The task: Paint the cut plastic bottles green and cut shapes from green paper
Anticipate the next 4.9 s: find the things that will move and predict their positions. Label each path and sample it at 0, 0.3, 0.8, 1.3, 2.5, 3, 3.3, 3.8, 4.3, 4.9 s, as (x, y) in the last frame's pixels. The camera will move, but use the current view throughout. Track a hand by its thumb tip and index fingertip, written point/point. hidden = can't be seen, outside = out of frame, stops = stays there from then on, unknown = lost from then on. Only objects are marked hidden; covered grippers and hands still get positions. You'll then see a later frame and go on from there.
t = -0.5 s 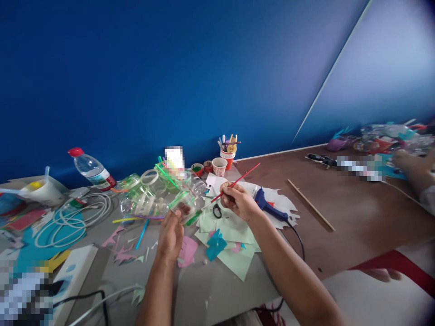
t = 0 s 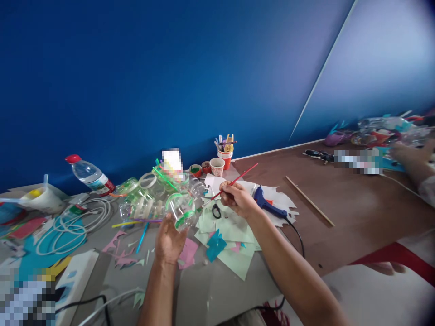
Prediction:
clear cut bottle with green rims: (181, 210) (182, 212) (180, 214) (179, 215) (168, 211) (165, 211) (164, 211) (161, 210) (153, 223) (154, 227)
long red paintbrush: (228, 186) (223, 190) (220, 192) (222, 191) (224, 201) (226, 200) (228, 197) (229, 191) (221, 194) (216, 201)
left hand: (170, 213)/(173, 210) (170, 213)/(174, 208) (168, 215)/(176, 206) (167, 214)/(175, 208) (172, 210)/(162, 215) unknown
right hand: (222, 187)/(223, 190) (218, 190)/(218, 193) (217, 191)/(217, 194) (218, 191)/(218, 193) (207, 210)/(205, 213) (210, 208)/(207, 211) (210, 204)/(208, 208) (219, 192)/(217, 196) (220, 192)/(218, 196) (213, 198)/(211, 203)

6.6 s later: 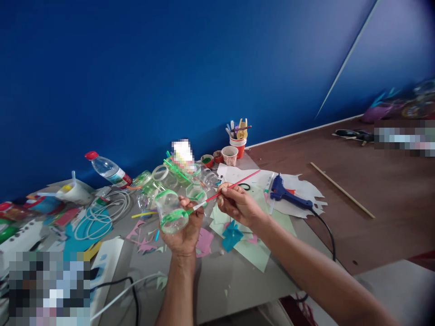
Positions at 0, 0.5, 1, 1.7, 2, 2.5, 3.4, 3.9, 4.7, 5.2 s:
clear cut bottle with green rims: (171, 212) (169, 207) (171, 202) (172, 200) (169, 202) (168, 203) (172, 202) (173, 202) (173, 200) (171, 198)
long red paintbrush: (218, 194) (219, 194) (222, 192) (230, 195) (233, 193) (234, 192) (234, 188) (231, 192) (231, 194) (232, 190)
left hand: (164, 214)/(175, 198) (169, 209)/(173, 195) (163, 205)/(172, 199) (160, 207)/(176, 196) (163, 206)/(175, 195) (167, 206)/(176, 194) (168, 205)/(179, 197) (165, 205)/(178, 195) (161, 207)/(176, 203) (159, 207)/(172, 207)
right hand: (222, 187)/(220, 194) (218, 190)/(219, 197) (221, 190)/(220, 194) (216, 199)/(214, 201) (220, 196)/(217, 198) (219, 197)/(215, 199) (222, 192)/(220, 195) (220, 195)/(219, 199) (218, 197)/(215, 200) (223, 193)/(221, 194)

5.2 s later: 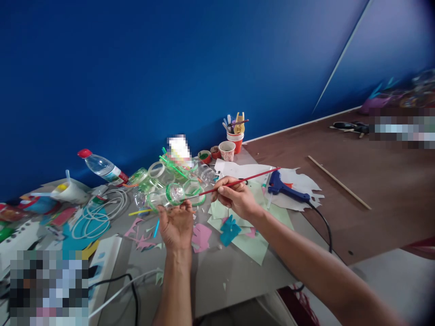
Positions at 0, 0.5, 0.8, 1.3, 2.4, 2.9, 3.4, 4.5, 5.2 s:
clear cut bottle with green rims: (168, 195) (168, 196) (167, 196) (171, 197) (175, 199) (173, 201) (189, 198) stops
long red paintbrush: (228, 185) (230, 182) (228, 183) (228, 182) (239, 175) (238, 174) (245, 182) (229, 221) (231, 239)
left hand: (155, 205)/(169, 204) (164, 202)/(169, 199) (163, 202)/(169, 199) (165, 202)/(170, 197) (166, 204)/(169, 200) (159, 207)/(168, 195) (194, 204)/(184, 194) (191, 201)/(175, 195) (191, 202)/(176, 197)
right hand: (220, 188)/(217, 189) (220, 183)/(218, 185) (219, 184)/(218, 187) (223, 182)/(221, 184) (227, 175)/(226, 180) (231, 172)/(229, 175) (224, 177)/(217, 171) (207, 207)/(187, 207) (208, 225)/(199, 228)

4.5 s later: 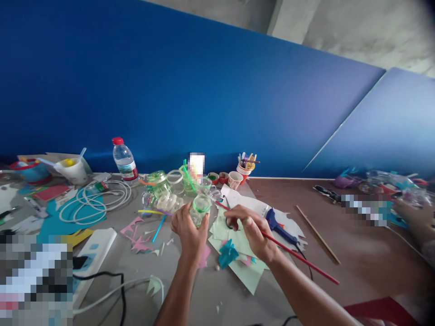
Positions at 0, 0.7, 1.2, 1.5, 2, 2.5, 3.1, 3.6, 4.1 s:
clear cut bottle with green rims: (200, 209) (200, 210) (199, 210) (200, 210) (201, 210) (202, 211) (204, 214) (209, 216) (207, 215)
long red paintbrush: (262, 233) (251, 252) (242, 264) (241, 266) (269, 252) (276, 215) (268, 193) (269, 185) (265, 186)
left hand: (205, 213)/(191, 203) (202, 214)/(192, 206) (201, 214)/(189, 208) (203, 214)/(190, 207) (201, 215)/(191, 204) (199, 220)/(198, 203) (201, 222)/(203, 205) (205, 221)/(207, 209) (212, 218)/(203, 211)
right hand: (243, 218)/(224, 215) (231, 236)/(221, 237) (226, 244)/(216, 245) (224, 247)/(213, 247) (240, 238)/(233, 236) (243, 216)/(236, 219) (241, 199)/(238, 206) (252, 189)/(249, 193) (256, 185)/(251, 190)

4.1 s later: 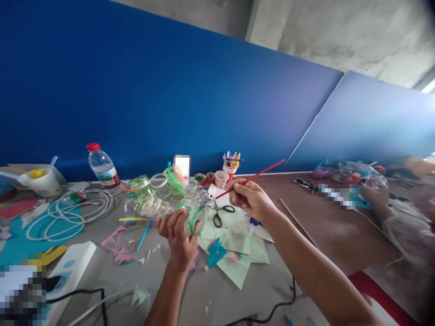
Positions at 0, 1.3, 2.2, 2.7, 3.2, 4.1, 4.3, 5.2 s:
clear cut bottle with green rims: (192, 217) (182, 214) (188, 215) (189, 214) (189, 213) (180, 211) stops
long red paintbrush: (243, 184) (238, 198) (250, 203) (253, 206) (254, 203) (221, 165) (212, 164) (206, 163)
left hand: (196, 220)/(187, 213) (190, 218)/(175, 208) (191, 219)/(185, 213) (193, 217)/(185, 213) (192, 216)/(184, 214) (187, 216)/(173, 209) (188, 217)/(173, 211) (191, 217)/(176, 211)
right hand: (234, 184)/(231, 188) (232, 196)/(226, 197) (234, 203)/(229, 204) (233, 205)/(227, 207) (234, 202)/(228, 204) (212, 166)/(208, 169) (204, 166)/(201, 169) (202, 167)/(200, 171)

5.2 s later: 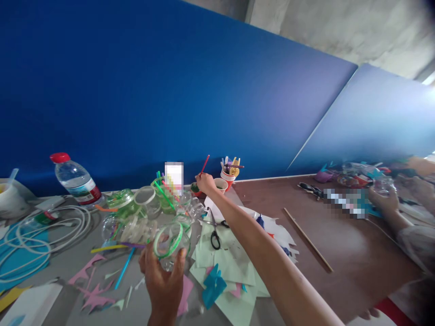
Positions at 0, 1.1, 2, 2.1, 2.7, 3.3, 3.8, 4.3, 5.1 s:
clear cut bottle with green rims: (171, 243) (174, 241) (185, 239) (184, 240) (187, 240) (194, 248) (191, 268) (190, 283) (189, 290)
long red paintbrush: (203, 170) (242, 192) (247, 238) (247, 237) (256, 232) (257, 225) (253, 229) (249, 228) (248, 228)
left hand: (182, 247)/(164, 238) (180, 248)/(171, 235) (190, 246)/(179, 239) (190, 246)/(179, 238) (192, 248)/(182, 237) (196, 259)/(191, 234) (180, 280)/(192, 245) (178, 285)/(196, 248) (173, 294)/(198, 271)
right hand: (197, 175)/(196, 179) (232, 189)/(229, 195) (238, 239)/(229, 240) (236, 239)/(228, 239) (245, 232)/(237, 232) (251, 224)/(244, 226) (254, 227)/(248, 230) (247, 228)/(239, 231) (246, 228)/(239, 232)

